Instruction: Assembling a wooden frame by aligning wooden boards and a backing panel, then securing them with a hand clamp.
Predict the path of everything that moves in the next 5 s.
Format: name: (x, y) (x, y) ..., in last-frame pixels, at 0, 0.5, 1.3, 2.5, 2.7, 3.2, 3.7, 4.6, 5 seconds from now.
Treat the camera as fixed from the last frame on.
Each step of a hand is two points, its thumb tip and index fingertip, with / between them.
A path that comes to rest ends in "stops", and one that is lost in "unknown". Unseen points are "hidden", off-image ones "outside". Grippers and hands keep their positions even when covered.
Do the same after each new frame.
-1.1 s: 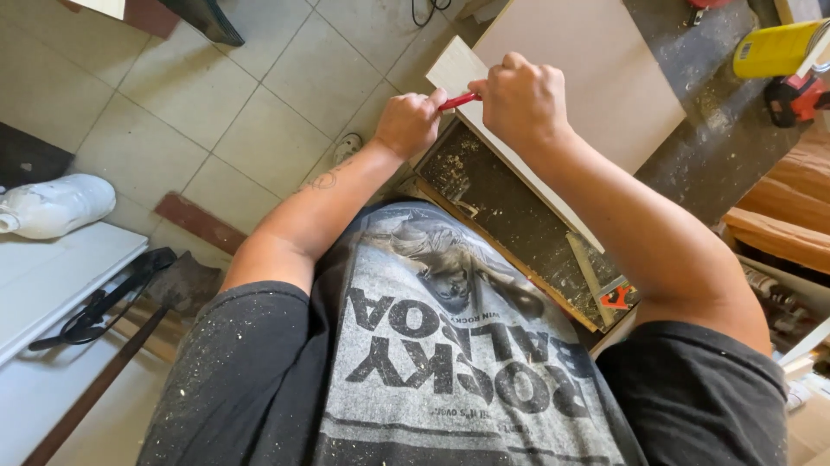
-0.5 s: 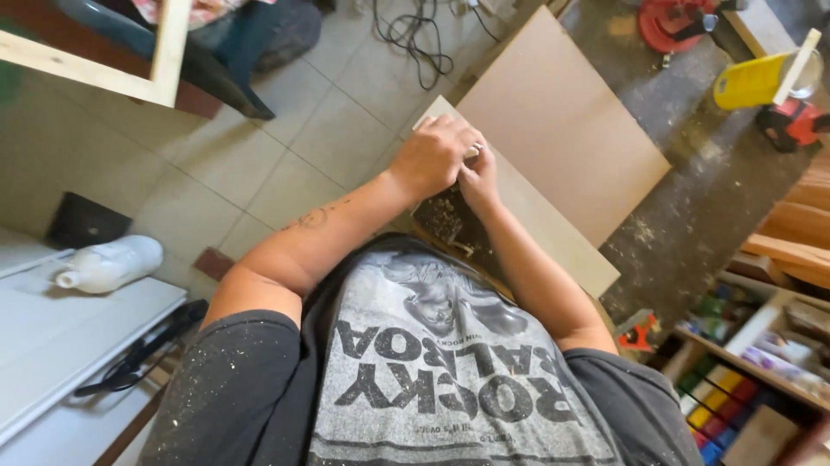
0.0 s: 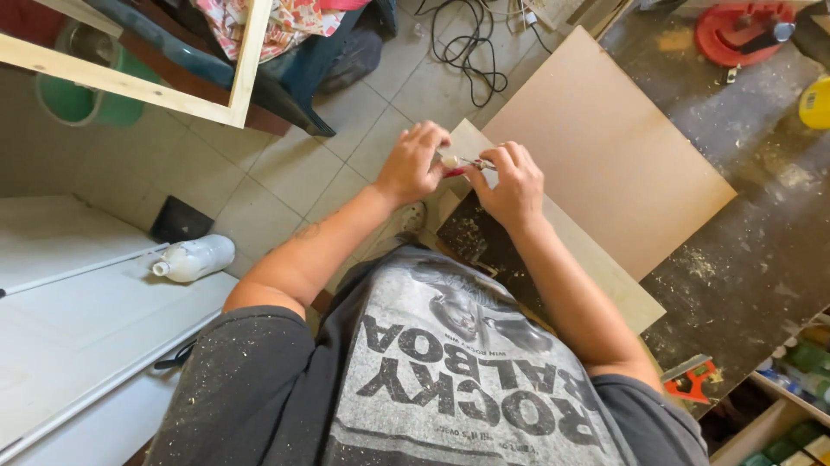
small red C-clamp: (458, 167) (463, 170) (468, 169) (452, 168) (454, 163) (459, 97) hidden hidden hidden
pale wooden board: (558, 228) (558, 228) (558, 228) (522, 231) (521, 226) (503, 198) (542, 181) (526, 136) (548, 144)
brown MDF backing panel: (607, 155) (607, 155) (607, 155) (606, 188) (616, 190) (613, 173) (625, 210) (583, 185) (585, 144)
left hand: (458, 161)/(451, 148) (460, 176)/(451, 172) (471, 178)/(462, 171) (461, 185)/(458, 165) (474, 180)/(454, 160) (491, 128)/(455, 98) (609, 68)/(594, 67) (447, 158)/(462, 124) (446, 159)/(468, 126)
right hand: (464, 171)/(481, 155) (465, 153)/(494, 169) (494, 185)/(468, 166) (672, 267)/(676, 270) (677, 258)/(671, 259) (624, 257)/(620, 258) (545, 280)/(548, 282) (470, 207)/(456, 201) (472, 177)/(458, 159)

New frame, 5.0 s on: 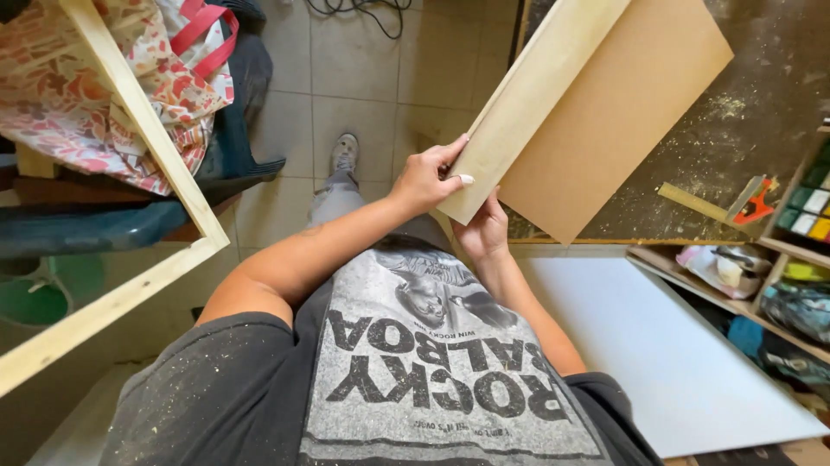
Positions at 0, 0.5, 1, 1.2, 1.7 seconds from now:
pale wooden board: (534, 84) (528, 91) (547, 98) (555, 100) (584, 66)
brown MDF backing panel: (610, 104) (608, 97) (638, 121) (647, 125) (662, 102)
left hand: (464, 179)/(464, 135) (461, 178)/(472, 138) (477, 169)/(488, 133) (478, 166)/(488, 130) (490, 170)/(494, 130)
right hand: (498, 181)/(472, 170) (500, 179)/(477, 164) (517, 176)/(494, 162) (517, 175)/(495, 162) (533, 193)/(508, 186)

